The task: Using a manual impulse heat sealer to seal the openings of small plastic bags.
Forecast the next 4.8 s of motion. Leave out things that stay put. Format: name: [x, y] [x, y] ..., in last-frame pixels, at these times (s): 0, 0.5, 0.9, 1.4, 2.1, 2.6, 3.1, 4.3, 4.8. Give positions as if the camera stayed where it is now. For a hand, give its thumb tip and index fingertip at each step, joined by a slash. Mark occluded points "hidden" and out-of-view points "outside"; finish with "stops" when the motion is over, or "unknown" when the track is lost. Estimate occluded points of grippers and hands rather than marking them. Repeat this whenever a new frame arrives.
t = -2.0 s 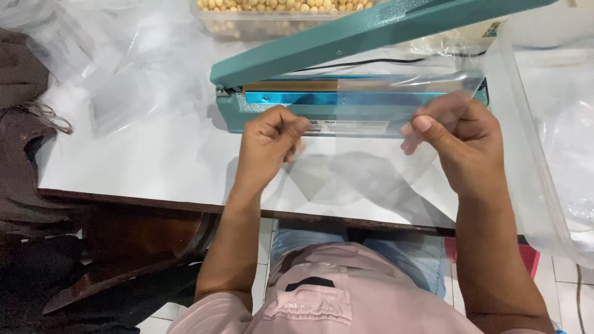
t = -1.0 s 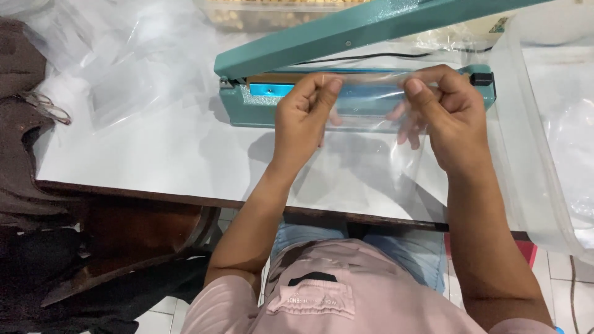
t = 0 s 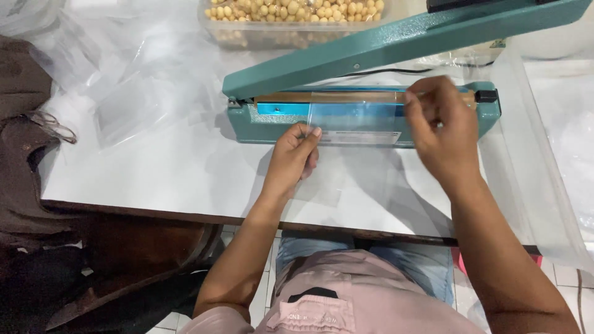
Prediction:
small clear plastic bag: [355, 144] [348, 139] [345, 135] [341, 135] [339, 135] [338, 136] [339, 135] [343, 137] [337, 137]
left hand: [318, 130]/[319, 137] [319, 126]/[317, 135] [323, 151]/[316, 125] [320, 153]/[316, 125] [318, 156]/[314, 126] [318, 158]/[315, 130] [318, 155]/[316, 129] [315, 154]/[313, 128] [307, 153]/[306, 127]
right hand: [410, 97]/[413, 91] [342, 138]/[335, 112] [339, 139]/[332, 104] [326, 132]/[324, 98] [325, 134]/[325, 97] [326, 132]/[326, 95] [325, 129]/[325, 93] unknown

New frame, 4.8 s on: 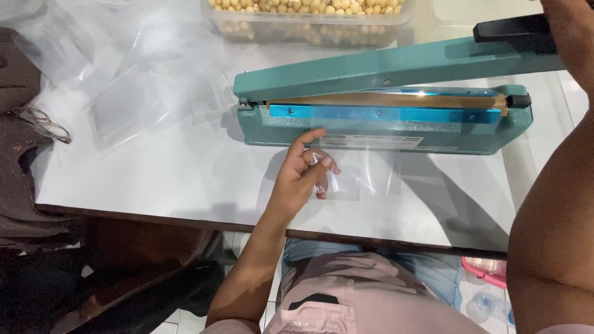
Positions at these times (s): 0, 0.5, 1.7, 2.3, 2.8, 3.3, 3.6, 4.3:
left hand: [325, 161]/[323, 133] [317, 157]/[316, 132] [317, 155]/[317, 130] [312, 151]/[312, 124] [315, 153]/[313, 127] [316, 153]/[315, 127] [319, 155]/[316, 127] [326, 160]/[318, 127]

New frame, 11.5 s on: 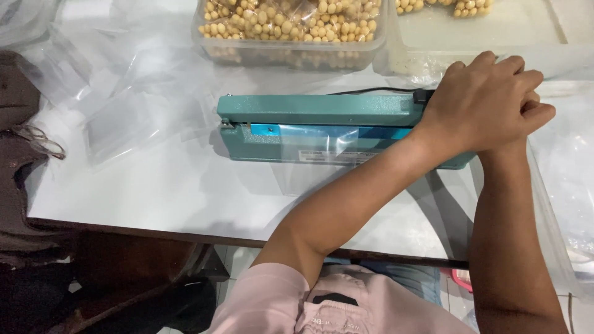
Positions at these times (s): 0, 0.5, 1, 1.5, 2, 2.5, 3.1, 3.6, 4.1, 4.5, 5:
small clear plastic bag: [317, 154] [317, 154] [317, 154] [317, 154] [317, 154] [328, 168] [373, 193] [361, 205] [364, 195] [355, 190] [329, 174]
left hand: [532, 101]/[513, 106] [533, 101]/[510, 108] [539, 97]/[513, 100] [485, 124]/[500, 98] [296, 182]/[278, 172] [300, 181]/[302, 188] [321, 206]/[324, 210] [333, 192]/[340, 184] [338, 159]/[348, 162] [322, 162]/[327, 158] [295, 159]/[291, 148]

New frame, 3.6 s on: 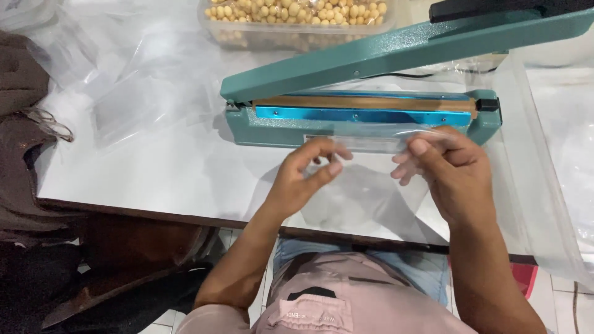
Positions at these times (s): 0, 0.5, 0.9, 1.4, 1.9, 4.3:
small clear plastic bag: [367, 181] [370, 172] [361, 167] [334, 151] [324, 147] [317, 144]
left hand: [339, 164]/[346, 157] [345, 132]/[355, 137] [328, 136]/[333, 133] [301, 135]/[297, 124] [292, 133]/[291, 120] [288, 148]/[290, 128]
right hand: [415, 145]/[413, 144] [406, 139]/[393, 135] [399, 136]/[388, 131] [369, 115]/[394, 91] [322, 148]/[322, 113] unknown

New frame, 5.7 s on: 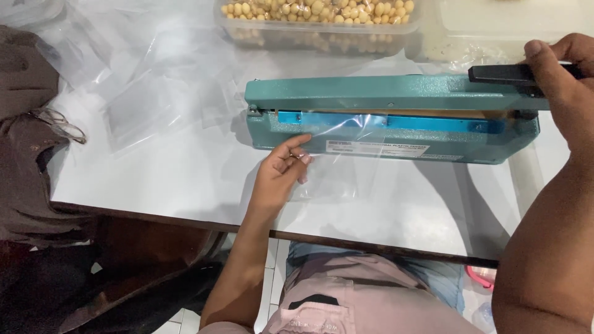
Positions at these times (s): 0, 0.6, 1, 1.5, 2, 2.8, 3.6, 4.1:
left hand: [309, 159]/[309, 136] [309, 159]/[310, 138] [309, 160]/[309, 137] [305, 157]/[307, 135] [504, 143]/[506, 93] [579, 134]/[557, 65] [581, 132]/[559, 68] [582, 134]/[561, 71]
right hand: [530, 46]/[539, 70] [529, 50]/[537, 79] [526, 53]/[536, 83] [526, 54]/[531, 85] [545, 61]/[538, 86] [533, 70]/[529, 99] [544, 75]/[520, 96] [547, 76]/[516, 87]

